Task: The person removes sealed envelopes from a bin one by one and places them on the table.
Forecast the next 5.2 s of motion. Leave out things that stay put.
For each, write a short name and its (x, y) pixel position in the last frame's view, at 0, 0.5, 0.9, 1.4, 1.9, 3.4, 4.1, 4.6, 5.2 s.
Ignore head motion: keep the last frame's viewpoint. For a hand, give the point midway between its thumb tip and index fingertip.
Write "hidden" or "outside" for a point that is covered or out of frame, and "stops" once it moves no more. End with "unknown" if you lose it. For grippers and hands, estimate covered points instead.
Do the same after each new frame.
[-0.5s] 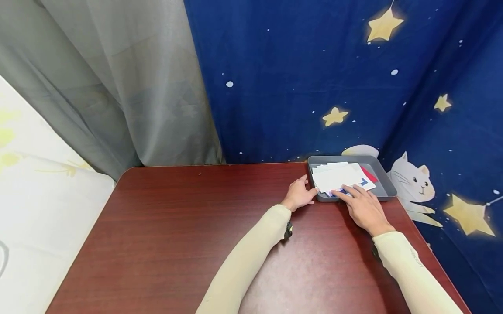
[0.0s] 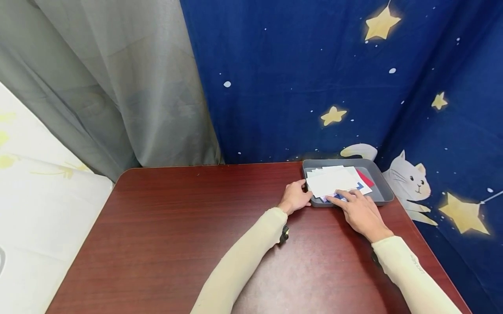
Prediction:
dark gray plastic tray: (347, 182) (337, 189) (320, 195) (295, 205) (274, 216) (263, 248) stops
pale green envelope: (332, 181) (332, 181) (332, 181) (332, 181) (332, 181) (332, 181) (244, 253) stops
left hand: (305, 186) (292, 193) (275, 199) (249, 211) (225, 226) (212, 249) (210, 247) stops
right hand: (332, 203) (318, 212) (305, 219) (296, 229) (289, 239) (274, 275) (253, 251) (250, 253) (250, 254)

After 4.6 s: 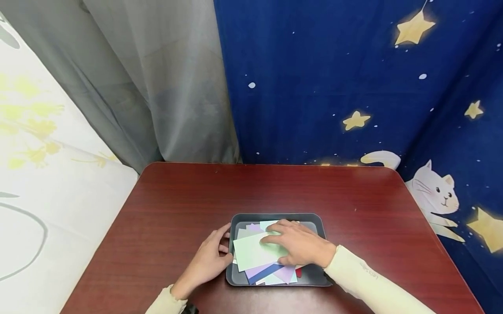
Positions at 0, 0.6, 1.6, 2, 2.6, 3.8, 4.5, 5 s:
pale green envelope: (264, 249) (264, 248) (268, 246) (270, 242) (279, 227) (293, 205) (301, 195) (306, 190)
right hand: (264, 252) (264, 253) (267, 254) (271, 250) (279, 235) (294, 214) (302, 205) (306, 199)

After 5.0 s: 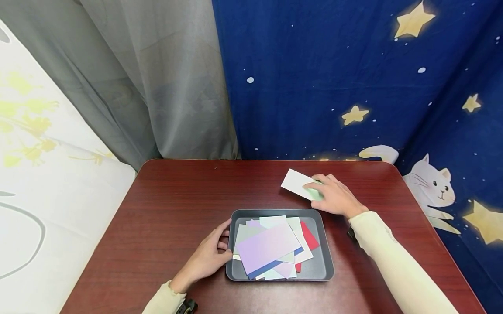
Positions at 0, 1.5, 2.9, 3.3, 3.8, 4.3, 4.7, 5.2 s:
pale green envelope: (305, 186) (318, 181) (321, 183) stops
right hand: (305, 195) (311, 184) (313, 184) (314, 184) (310, 187) (298, 198) (286, 212) (268, 231)

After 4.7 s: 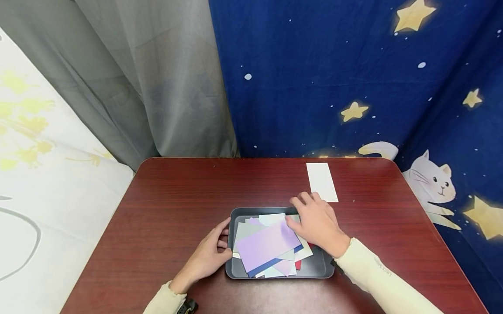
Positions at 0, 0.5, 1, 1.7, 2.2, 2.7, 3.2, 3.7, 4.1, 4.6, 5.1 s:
lavender envelope: (269, 246) (269, 246) (266, 246) (267, 248) (268, 248) (268, 247) (270, 241) (272, 234) (276, 228) (282, 219) (291, 203)
right hand: (285, 210) (267, 230) (260, 252) (262, 256) (262, 255) (261, 255) (265, 251) (267, 244) (272, 237) (278, 227) (288, 212)

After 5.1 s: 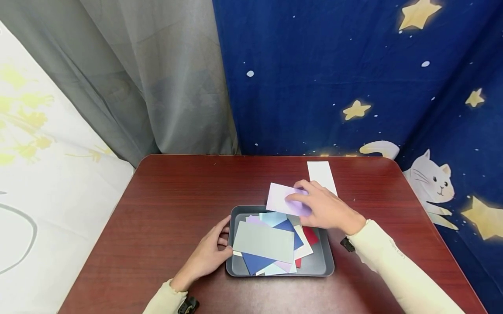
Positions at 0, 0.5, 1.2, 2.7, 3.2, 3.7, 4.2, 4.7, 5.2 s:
lavender envelope: (292, 201) (303, 193) (317, 187) (350, 176) (352, 176) (354, 180) stops
right hand: (289, 210) (301, 202) (316, 195) (341, 178) (341, 180) (340, 180) (321, 191) (298, 205) (274, 230)

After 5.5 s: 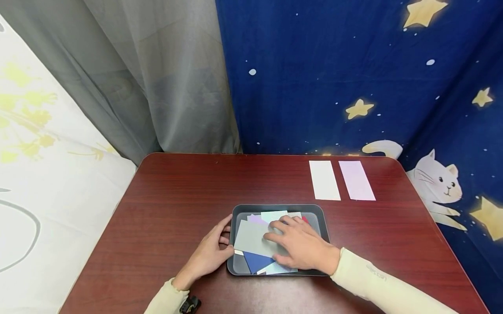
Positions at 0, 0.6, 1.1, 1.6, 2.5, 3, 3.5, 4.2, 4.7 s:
gray-green envelope: (264, 241) (264, 240) (266, 241) (266, 242) (268, 238) (274, 230) (282, 217) (300, 198) (313, 189)
right hand: (265, 247) (267, 252) (268, 252) (268, 252) (269, 249) (276, 240) (285, 227) (303, 208) (316, 198)

